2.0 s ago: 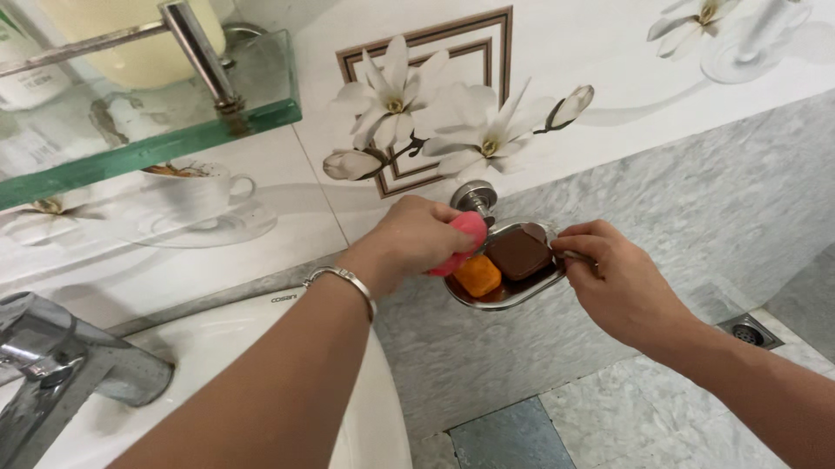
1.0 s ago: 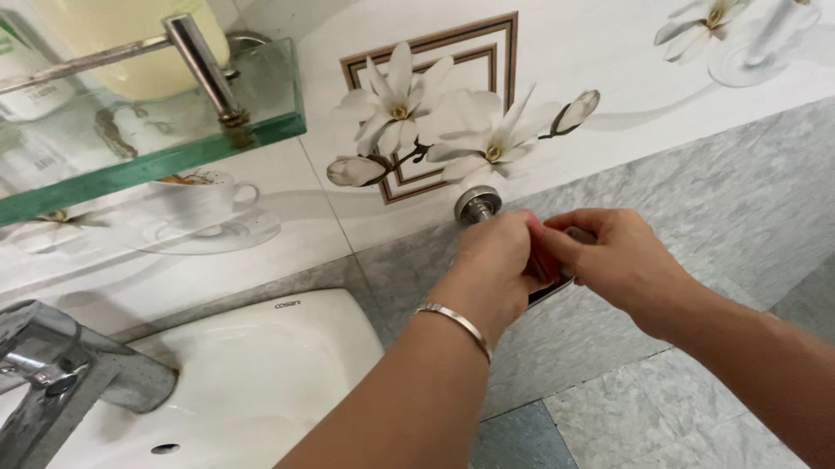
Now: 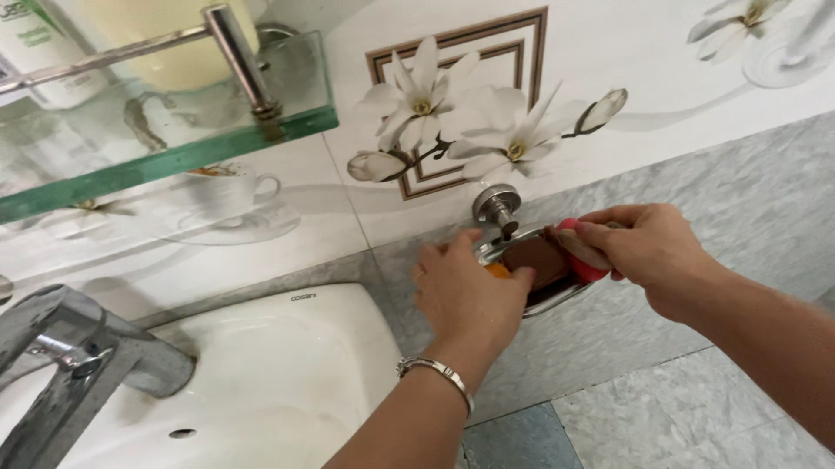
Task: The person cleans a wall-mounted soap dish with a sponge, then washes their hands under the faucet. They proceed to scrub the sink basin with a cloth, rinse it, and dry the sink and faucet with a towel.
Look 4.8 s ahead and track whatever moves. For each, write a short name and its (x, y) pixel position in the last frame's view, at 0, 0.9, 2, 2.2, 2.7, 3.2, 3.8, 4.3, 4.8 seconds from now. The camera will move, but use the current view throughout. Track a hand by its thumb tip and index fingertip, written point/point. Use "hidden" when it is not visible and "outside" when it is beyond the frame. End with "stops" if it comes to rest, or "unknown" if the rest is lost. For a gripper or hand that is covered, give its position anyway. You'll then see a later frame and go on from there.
small grey scrubbing cloth: hidden (604, 244) hidden hidden (616, 261) (571, 210) outside (321, 465) outside
left hand: (527, 277)/(479, 240) (576, 300)/(493, 239) (575, 300)/(476, 230) (570, 301)/(475, 228) (564, 302)/(458, 235) (490, 241)/(435, 232) outside outside (249, 455)/(275, 450)
right hand: (578, 227)/(580, 233) (599, 224)/(591, 237) (594, 204)/(594, 214) (580, 208)/(582, 218) (592, 237)/(598, 251) (577, 163)/(542, 188) outside outside (201, 446)/outside

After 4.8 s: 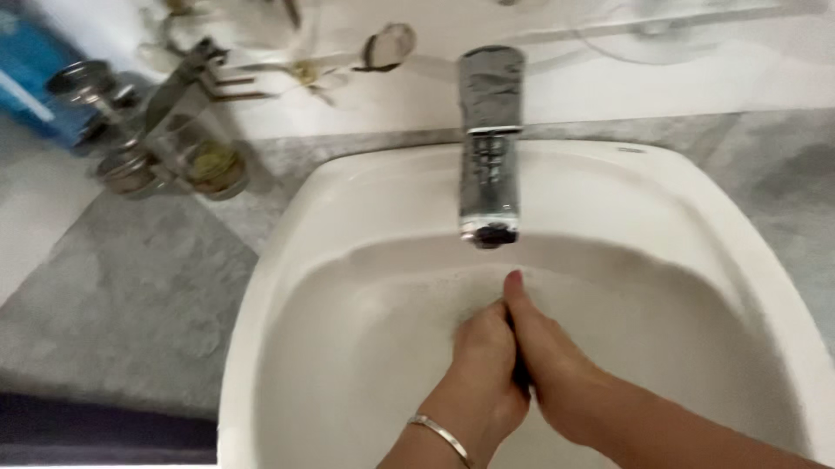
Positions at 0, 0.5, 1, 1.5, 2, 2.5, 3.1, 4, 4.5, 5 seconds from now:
small grey scrubbing cloth: (521, 369) (539, 346) (547, 362) (562, 323) (669, 279) outside outside outside outside outside
left hand: (505, 304)/(522, 310) (449, 357)/(447, 351) (497, 352)/(471, 355) (553, 301)/(579, 344) (667, 256)/(649, 296) outside outside outside outside outside
right hand: (503, 275)/(482, 320) (535, 346)/(542, 343) (559, 366)/(551, 344) (555, 297)/(549, 310) (671, 230)/(668, 265) outside outside outside outside outside

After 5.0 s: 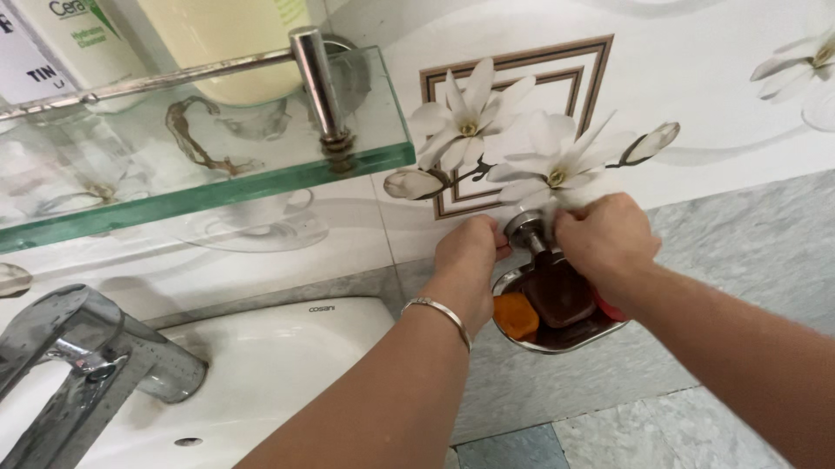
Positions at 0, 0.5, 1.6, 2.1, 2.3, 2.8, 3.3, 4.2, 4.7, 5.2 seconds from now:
small grey scrubbing cloth: (532, 208) (514, 241) (516, 260) (514, 263) (520, 266) (574, 225) (519, 240) (448, 271) (420, 368) outside
left hand: (492, 223)/(506, 230) (507, 222)/(506, 231) (495, 242)/(498, 249) (500, 239)/(506, 237) (502, 238)/(502, 242) (551, 225)/(556, 224) (513, 244)/(513, 245) (452, 263)/(458, 285) (399, 318)/(420, 346) outside
right hand: (555, 213)/(567, 230) (525, 236)/(513, 231) (527, 256)/(550, 258) (525, 258)/(549, 263) (524, 258)/(548, 263) (593, 237)/(590, 232) (617, 241)/(615, 241) (627, 243)/(601, 271) (433, 352)/(432, 367) outside

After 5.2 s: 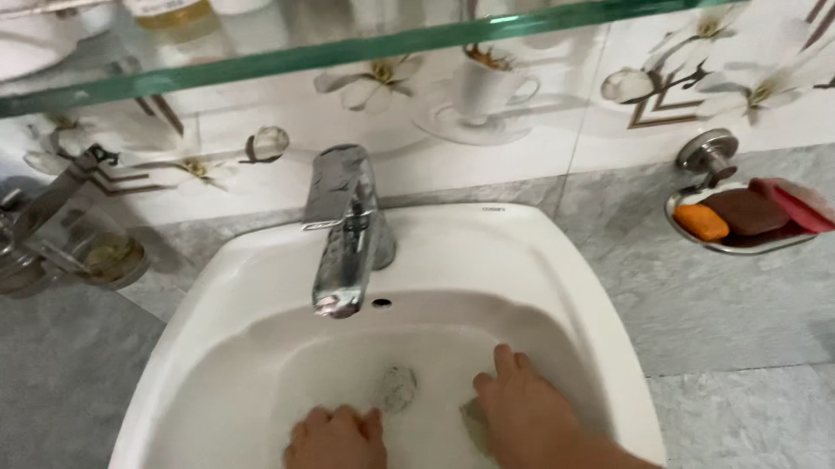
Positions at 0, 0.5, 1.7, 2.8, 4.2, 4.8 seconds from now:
small grey scrubbing cloth: (476, 422) (437, 459) (634, 272) (665, 189) (442, 360) (411, 417)
left hand: (377, 419)/(363, 428) (418, 428)/(408, 451) (615, 242)/(623, 255) (662, 189)/(666, 187) (473, 352)/(459, 353) (392, 403)/(386, 398)
right hand: (489, 434)/(484, 397) (476, 436)/(464, 408) (610, 275)/(613, 239) (742, 303)/(733, 303) (578, 366)/(568, 365) (484, 440)/(483, 441)

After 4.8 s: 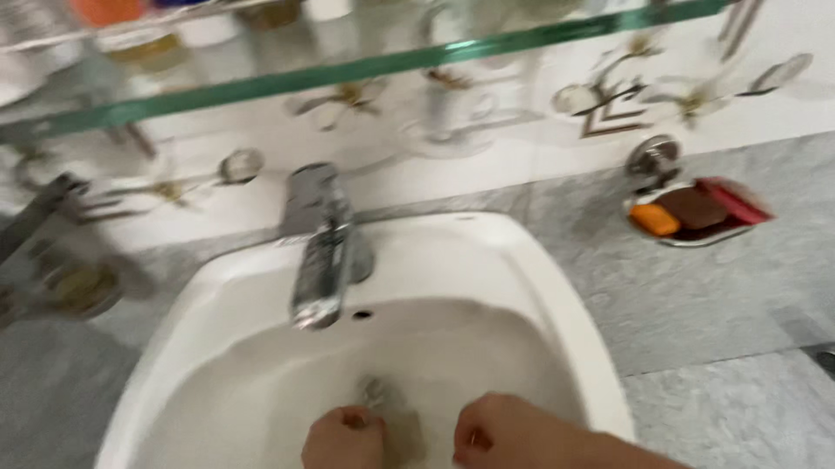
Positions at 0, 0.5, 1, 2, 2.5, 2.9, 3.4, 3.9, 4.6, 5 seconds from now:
small grey scrubbing cloth: (399, 436) (427, 396) (433, 392) (275, 356) (349, 392) (383, 398) (335, 316) (465, 389) (308, 278) (307, 263)
left hand: (379, 424)/(373, 420) (350, 436)/(345, 427) (332, 459)/(339, 434) (293, 427)/(306, 410) (298, 448)/(298, 421) (287, 466)/(300, 437) (306, 448)/(317, 433) (334, 450)/(338, 435) (287, 277)/(362, 280) (292, 275)/(351, 267)
right hand: (470, 451)/(470, 453) (421, 382)/(438, 389) (435, 446)/(429, 426) (277, 342)/(259, 327) (339, 413)/(350, 388) (392, 406)/(385, 390) (349, 290)/(342, 300) (467, 384)/(472, 379) (307, 275)/(315, 250) (313, 282)/(316, 246)

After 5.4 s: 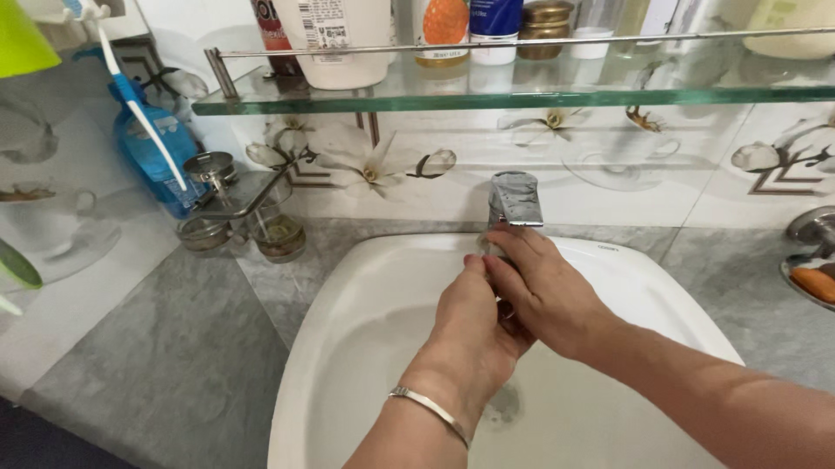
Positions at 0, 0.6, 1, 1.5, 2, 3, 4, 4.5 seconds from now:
small grey scrubbing cloth: (493, 248) (504, 266) (528, 276) (506, 270) (509, 310) (573, 439) (530, 450) (517, 252)
left hand: (472, 263)/(513, 266) (494, 256)/(518, 274) (509, 271)/(514, 292) (519, 271)/(471, 294) (517, 271)/(473, 294) (494, 434)/(494, 467) (462, 441)/(464, 449) (496, 296)/(514, 299)
right hand: (499, 268)/(492, 241) (508, 284)/(507, 246) (518, 259)/(507, 257) (508, 230)/(501, 239) (548, 262)/(511, 296) outside/(563, 448) outside (522, 275)/(523, 254)

